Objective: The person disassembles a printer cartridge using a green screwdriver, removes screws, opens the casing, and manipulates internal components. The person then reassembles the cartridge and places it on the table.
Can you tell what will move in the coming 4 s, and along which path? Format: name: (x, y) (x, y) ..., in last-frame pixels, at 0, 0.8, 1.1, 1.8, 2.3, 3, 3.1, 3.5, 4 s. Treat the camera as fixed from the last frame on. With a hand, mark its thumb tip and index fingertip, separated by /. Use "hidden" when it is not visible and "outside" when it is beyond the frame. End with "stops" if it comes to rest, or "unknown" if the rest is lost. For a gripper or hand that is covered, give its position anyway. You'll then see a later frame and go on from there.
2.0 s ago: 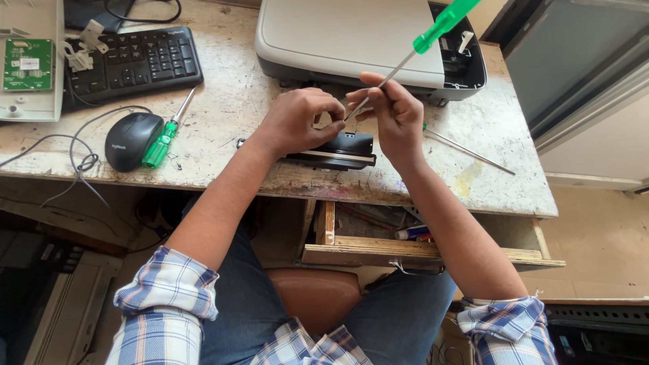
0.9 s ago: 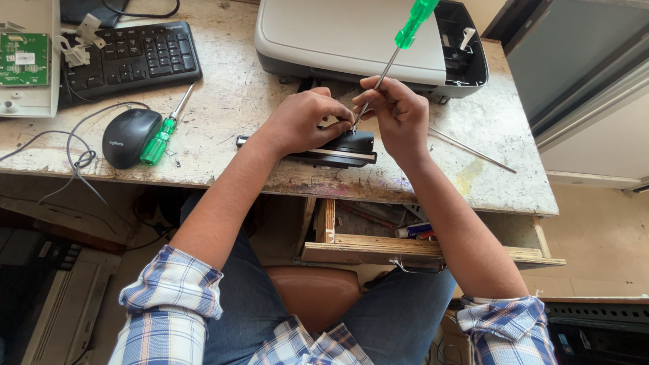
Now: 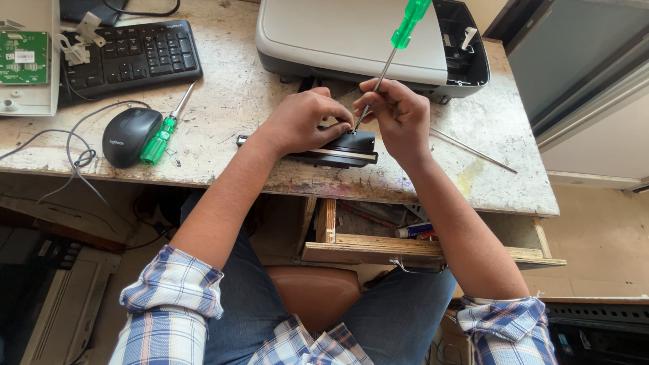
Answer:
green-handled screwdriver: (396, 49) (389, 55) (383, 59) (371, 52) (371, 60) (380, 51) (383, 50) (389, 61) (381, 61)
left hand: (347, 131)/(349, 126) (347, 133)/(349, 128) (346, 134)/(349, 128) (346, 135)/(348, 129) (346, 134)/(348, 130) (342, 179)/(345, 124) (342, 179)/(345, 124) (344, 175)/(344, 125) (366, 147)/(365, 105)
right hand: (369, 95)/(364, 86) (363, 98)/(362, 91) (356, 105)/(363, 96) (361, 102)/(352, 93) (350, 110)/(360, 102) (364, 102)/(358, 92) (362, 103)/(362, 93) (357, 108)/(367, 106) (354, 111)/(368, 108)

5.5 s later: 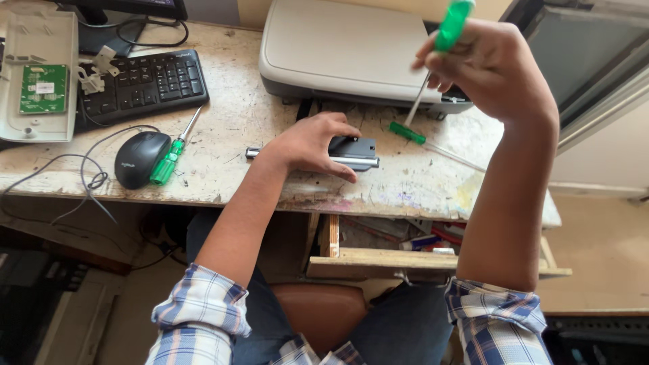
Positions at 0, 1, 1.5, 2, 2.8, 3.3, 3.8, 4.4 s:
green-handled screwdriver: (438, 56) (418, 59) (403, 65) (391, 73) (386, 78) (394, 84) stops
right hand: (428, 64)/(425, 57) (421, 33)/(434, 19) (403, 47)/outside (380, 58)/outside (392, 34)/(386, 6) (392, 54)/(401, 20) (405, 40)/(412, 33) (413, 39)/(405, 30)

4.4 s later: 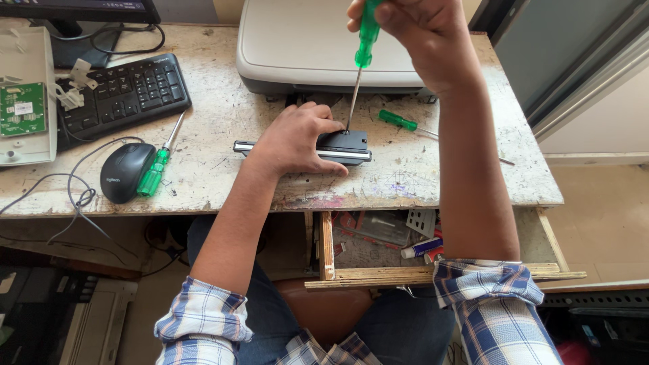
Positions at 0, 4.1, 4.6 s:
green-handled screwdriver: (362, 66) (371, 68) (403, 73)
right hand: (377, 15)/(369, 6) (394, 35)/(402, 35) unknown

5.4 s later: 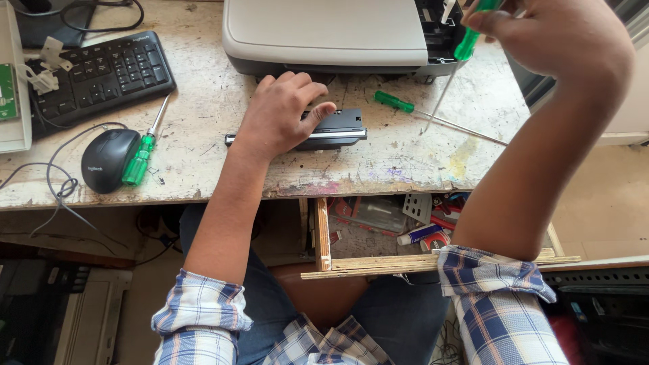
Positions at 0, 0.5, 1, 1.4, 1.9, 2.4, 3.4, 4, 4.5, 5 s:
green-handled screwdriver: (460, 58) (456, 57) (442, 43) (422, 37) (383, 35) (375, 37) (346, 50) (347, 49) (348, 48) (354, 50)
black printer cartridge assembly: (305, 133) (304, 132) (305, 133) (319, 142) stops
left hand: (334, 109)/(322, 95) (327, 106)/(317, 93) (338, 161)/(333, 106) (351, 159)/(349, 106) (336, 121)/(334, 110) (332, 117)/(329, 111) (307, 118)/(317, 122) (308, 126)/(316, 123) stops
right hand: (471, 15)/(475, 9) (469, 16)/(472, 11) (472, 4)/outside (456, 3)/outside outside outside (354, 16)/outside (355, 18)/outside (355, 16)/outside (357, 19)/outside

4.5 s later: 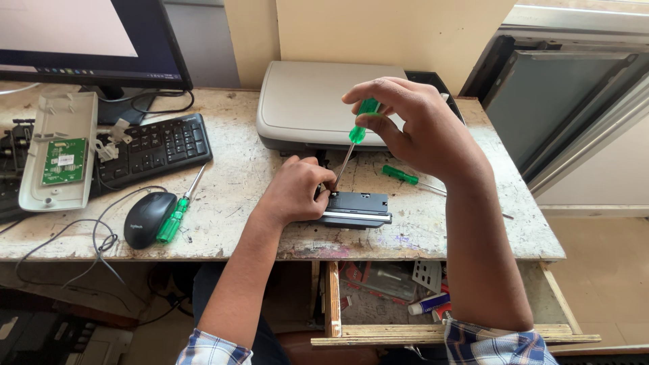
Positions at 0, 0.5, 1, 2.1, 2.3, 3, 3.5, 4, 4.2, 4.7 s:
green-handled screwdriver: (355, 139) (359, 141) (357, 141) (342, 134) (339, 129) (338, 137) (330, 132) (337, 135) (333, 136) (334, 130)
left hand: (322, 194)/(329, 191) (322, 194)/(329, 192) (323, 194)/(327, 192) (326, 194)/(329, 193) (327, 195)/(331, 191) (326, 196)/(324, 192) (327, 195)/(326, 190) (327, 196)/(325, 193) (337, 205)/(330, 187) (338, 240)/(336, 195)
right hand: (360, 118)/(349, 97) (361, 120)/(353, 100) (357, 119)/(349, 101) (331, 115)/(328, 77) (330, 111)/(322, 59) (317, 109)/(316, 82) (317, 118)/(311, 74) (327, 111)/(322, 78) (323, 116)/(318, 77) (332, 108)/(321, 67)

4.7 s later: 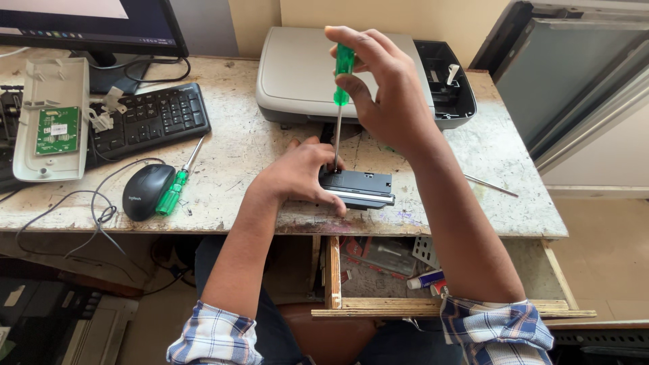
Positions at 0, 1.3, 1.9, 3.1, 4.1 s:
green-handled screwdriver: (341, 101) (313, 121) (329, 108) (318, 116) (332, 116)
right hand: (338, 77)/(328, 29) (303, 97)/(284, 66) (299, 83)/(306, 48) (311, 86)/(302, 65) (314, 74)/(332, 54)

